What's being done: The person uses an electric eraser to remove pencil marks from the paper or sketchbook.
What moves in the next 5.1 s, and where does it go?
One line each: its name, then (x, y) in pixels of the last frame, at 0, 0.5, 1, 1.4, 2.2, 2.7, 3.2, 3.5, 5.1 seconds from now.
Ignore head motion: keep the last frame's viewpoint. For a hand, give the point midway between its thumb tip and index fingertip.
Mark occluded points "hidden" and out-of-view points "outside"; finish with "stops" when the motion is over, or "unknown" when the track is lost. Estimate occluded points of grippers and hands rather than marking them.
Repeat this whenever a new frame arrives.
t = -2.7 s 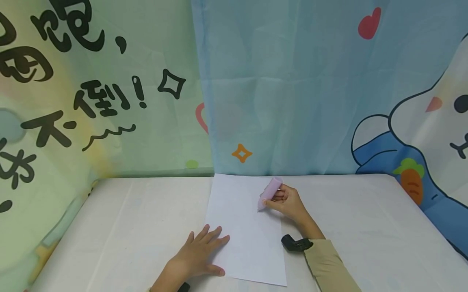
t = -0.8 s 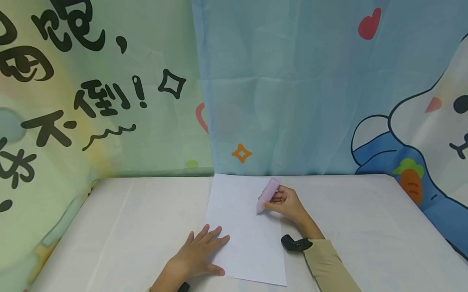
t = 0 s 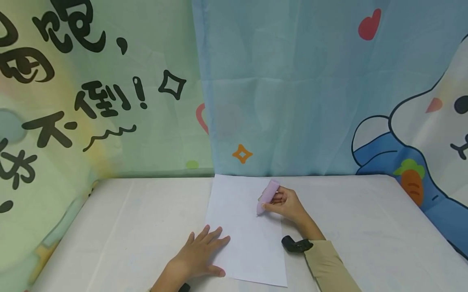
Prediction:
lilac electric eraser: (268, 195) (269, 194) (268, 195) (269, 194) (270, 193) (291, 182) (288, 185) (288, 185) (286, 180)
right hand: (279, 196) (279, 195) (278, 196) (279, 196) (279, 194) (295, 179) (296, 183) (295, 184) (296, 176)

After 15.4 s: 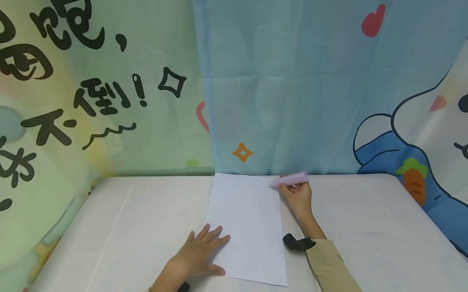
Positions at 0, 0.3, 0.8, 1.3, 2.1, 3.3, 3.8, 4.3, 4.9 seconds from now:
lilac electric eraser: (290, 180) (288, 180) (286, 180) (287, 181) (287, 181) (284, 183) (281, 184) stops
right hand: (296, 179) (294, 180) (293, 180) (293, 180) (293, 181) (292, 183) stops

